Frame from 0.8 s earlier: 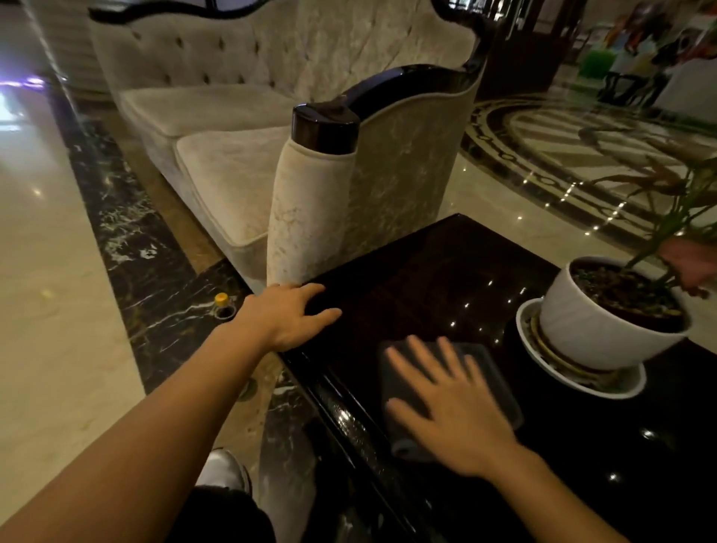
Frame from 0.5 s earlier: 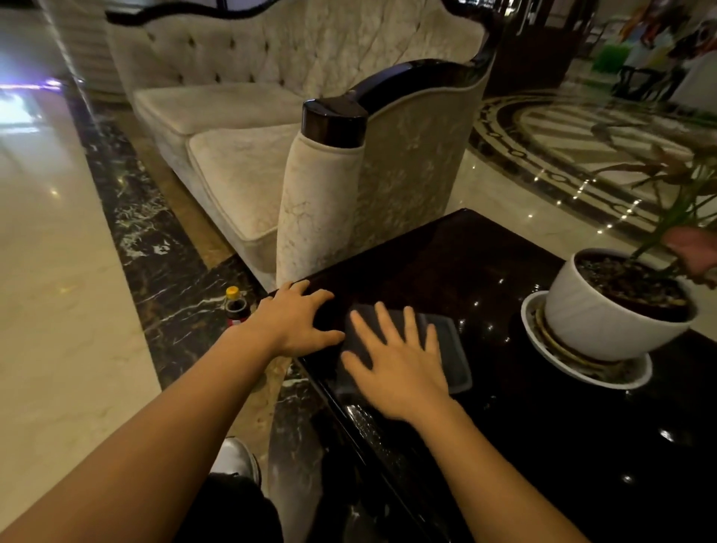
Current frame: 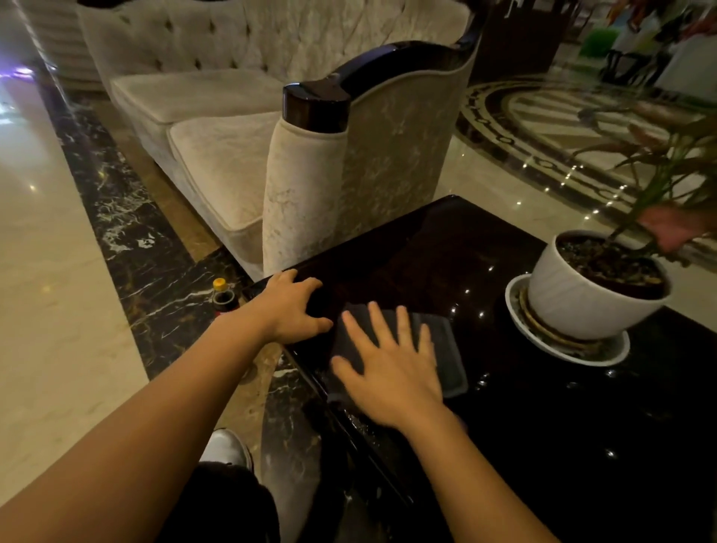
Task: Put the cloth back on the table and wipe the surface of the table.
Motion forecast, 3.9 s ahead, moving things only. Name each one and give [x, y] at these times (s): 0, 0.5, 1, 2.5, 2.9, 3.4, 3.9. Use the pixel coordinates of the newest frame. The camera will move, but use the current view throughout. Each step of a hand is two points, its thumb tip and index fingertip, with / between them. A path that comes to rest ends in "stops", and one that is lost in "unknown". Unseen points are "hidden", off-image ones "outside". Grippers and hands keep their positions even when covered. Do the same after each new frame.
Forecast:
dark gray folded cloth: [398, 352] [505, 426] [410, 266] [548, 506] [564, 509] outside outside
left hand: [332, 321]/[319, 279] [390, 330]/[365, 287] [392, 342]/[360, 283] [544, 425]/[542, 404] [556, 463]/[567, 449] outside outside
right hand: [338, 357]/[348, 306] [439, 408]/[442, 356] [369, 259]/[375, 239] [567, 498]/[613, 452] [588, 507]/[658, 482] outside outside

